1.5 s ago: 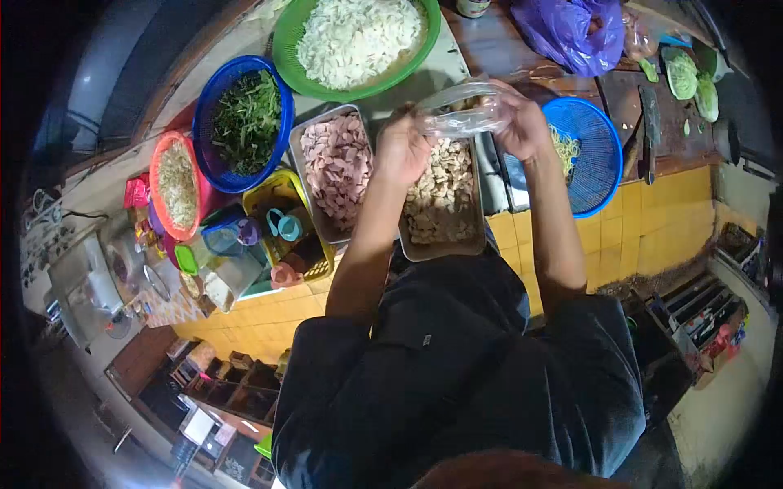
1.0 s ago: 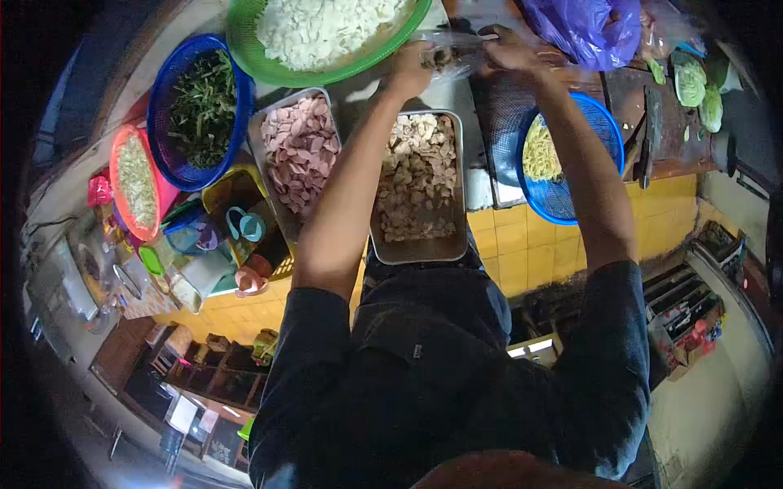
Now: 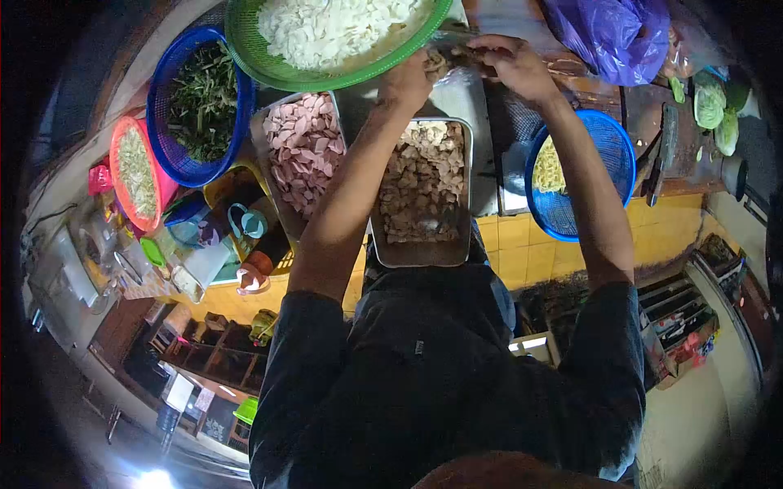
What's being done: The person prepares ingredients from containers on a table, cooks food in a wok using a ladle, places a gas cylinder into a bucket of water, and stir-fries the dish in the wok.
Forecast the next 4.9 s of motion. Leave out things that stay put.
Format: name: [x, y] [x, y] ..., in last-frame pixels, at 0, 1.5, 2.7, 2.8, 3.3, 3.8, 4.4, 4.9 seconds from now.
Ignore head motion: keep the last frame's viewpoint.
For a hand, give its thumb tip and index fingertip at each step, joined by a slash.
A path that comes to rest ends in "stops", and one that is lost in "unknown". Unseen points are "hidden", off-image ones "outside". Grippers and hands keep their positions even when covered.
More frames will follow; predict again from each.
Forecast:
handful of brown meat pieces: [465, 55] [453, 126] [387, 152] [389, 154] [398, 158] [410, 168] [401, 170] [409, 150]
left hand: [434, 70]/[427, 54] [463, 123]/[460, 109] [355, 124]/[393, 121] [358, 125]/[395, 123] [387, 132]/[406, 127] [401, 142]/[418, 137] [394, 145]/[410, 139] [393, 123]/[418, 119]
right hand: [483, 53]/[474, 39] [478, 120]/[469, 112] [455, 71]/[459, 61] [455, 68]/[458, 60] [479, 58]/[469, 46] [443, 63]/[435, 51] [467, 69]/[457, 59] [467, 91]/[447, 83]

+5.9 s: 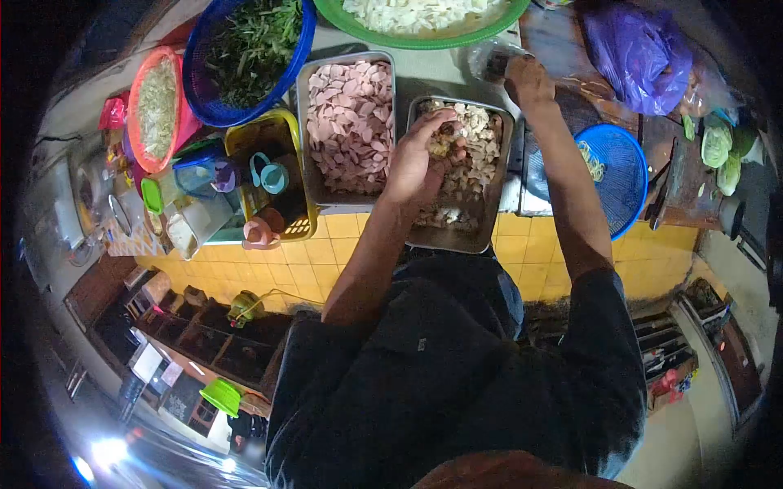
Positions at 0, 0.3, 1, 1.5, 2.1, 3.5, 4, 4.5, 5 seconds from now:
handful of brown meat pieces: [443, 142] [438, 176] [320, 307] [282, 354] [328, 406] hidden hidden hidden hidden
left hand: [438, 115]/[450, 112] [451, 182]/[448, 146] [374, 220]/[379, 204] [269, 353]/[272, 347] [328, 411]/[327, 410] [206, 369]/[207, 364] [190, 350]/[192, 346] [180, 355]/[183, 352] [164, 348]/[167, 346]
right hand: [511, 65]/[509, 62] [517, 66]/[522, 62] [474, 37]/[480, 28] [182, 257]/[165, 245] [238, 359]/[233, 358] [209, 309]/[206, 300] [189, 305]/[190, 300] [177, 295]/[178, 291] [157, 355]/[162, 353]

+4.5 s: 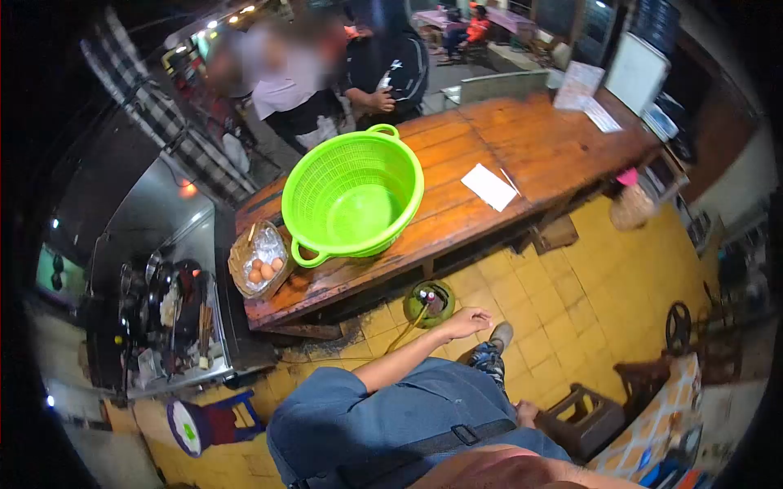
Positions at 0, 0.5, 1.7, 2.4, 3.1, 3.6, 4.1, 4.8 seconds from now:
long metal ladle with wooden grip: [176, 331] [176, 331] [176, 331] [176, 331] [159, 320] [164, 323] [160, 328] [164, 332]
black wok with food: [177, 308] [177, 308] [177, 308] [177, 308] [177, 308] [177, 308] [159, 316] [161, 314]
left hand: [493, 321]/[491, 314] [591, 233]/[585, 230] [377, 415]/[366, 402] [235, 475]/[237, 473] [155, 402]/[157, 398] [164, 349]/[172, 351] [149, 346]/[151, 351] [150, 361]/[151, 365]
right hand: [519, 395]/[520, 395] [621, 158]/[608, 158] [461, 316]/[461, 309] [167, 366]/[173, 366] [166, 338]/[166, 331] [167, 347]/[168, 338] [154, 346]/[157, 337] [160, 363]/[164, 356]

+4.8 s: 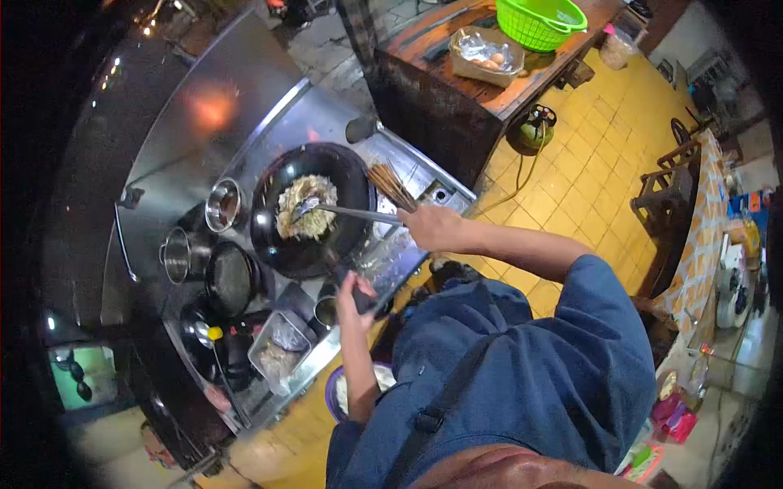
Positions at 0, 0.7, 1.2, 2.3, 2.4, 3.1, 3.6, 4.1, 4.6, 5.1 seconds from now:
black bucket with handles: hidden hidden hidden hidden hidden hidden hidden hidden [535, 96] [546, 114]
left hand: [352, 271]/[357, 278] [352, 244]/[344, 254] [590, 118]/[588, 114] [538, 115]/[533, 118] [543, 113]/[537, 115] [550, 99]/[544, 99] [529, 96]/[525, 97] [525, 95]/[522, 95] [550, 103]/[547, 105] [567, 126]/[565, 127]
right hand: [414, 224]/[410, 212] [546, 210]/[546, 214] [628, 272]/[627, 276] [650, 259]/[646, 264] [651, 243]/[648, 250] [643, 209]/[642, 219] [637, 206]/[636, 215] [631, 208]/[630, 216] [636, 207]/[635, 214] [643, 208]/[642, 215]

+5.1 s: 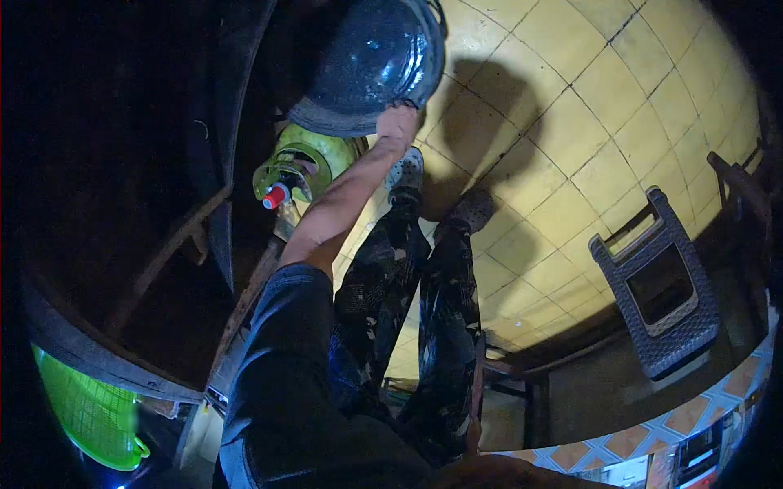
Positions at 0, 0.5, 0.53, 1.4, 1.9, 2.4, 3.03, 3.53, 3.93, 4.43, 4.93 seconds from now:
green gas cylinder: [308, 161] [308, 161] [308, 161] [310, 179] [302, 211] [360, 85] [377, 70] stops
black bucket with handles: [365, 64] [390, 68] stops
left hand: [408, 114]/[404, 112] [423, 169]/[422, 164] [417, 175]/[414, 167] [307, 224]/[291, 209] [276, 295]/[266, 260] [356, 152]/[329, 117] [389, 86]/[363, 73] [364, 145]/[352, 106] [360, 387]/[356, 371] [302, 447]/[303, 444] [247, 435]/[247, 430]
right hand: [485, 406]/[488, 401] [494, 409]/[496, 404] [494, 409]/[496, 404] [480, 419]/[483, 412] [474, 415]/[477, 409] [454, 421]/[460, 414] [437, 450]/[435, 448] [482, 443]/[478, 443] [487, 413]/[486, 411] [274, 420]/[269, 414] [211, 418]/[214, 414]

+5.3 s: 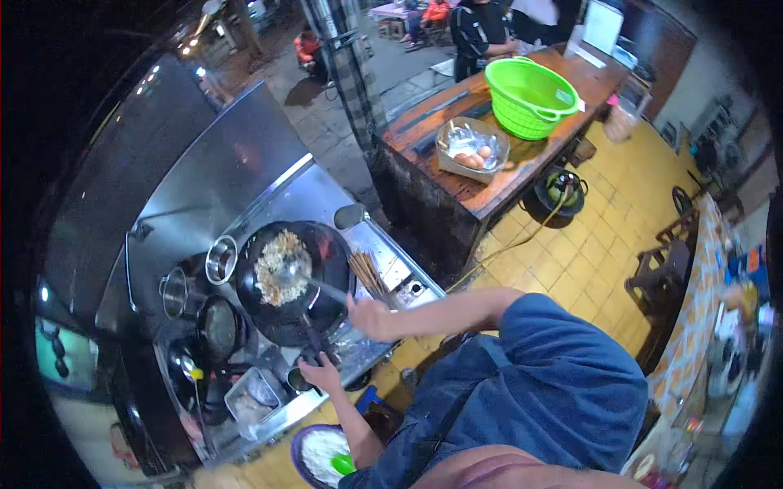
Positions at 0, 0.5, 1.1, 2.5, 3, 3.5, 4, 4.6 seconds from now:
long metal ladle with wooden grip: [321, 286] [300, 315] [306, 316] [311, 293] [322, 295] [308, 297] [302, 310] [297, 302]
black wok with food: [285, 271] [285, 277] [285, 298] [271, 283] [271, 283] [271, 283] [283, 276] [281, 278]
left hand: [321, 353]/[305, 355] [321, 335]/[328, 340] [324, 352]/[327, 356] [153, 449]/[95, 354] outside/[114, 474] [144, 485]/[102, 444] [317, 349]/[307, 351] [324, 338]/[331, 343]
right hand: [359, 304]/[354, 290] [337, 325]/[332, 310] [365, 312]/[354, 303] [364, 313]/[359, 300] [361, 325]/[363, 315] [361, 321]/[356, 308] [334, 324]/[327, 305] [334, 325]/[321, 308]

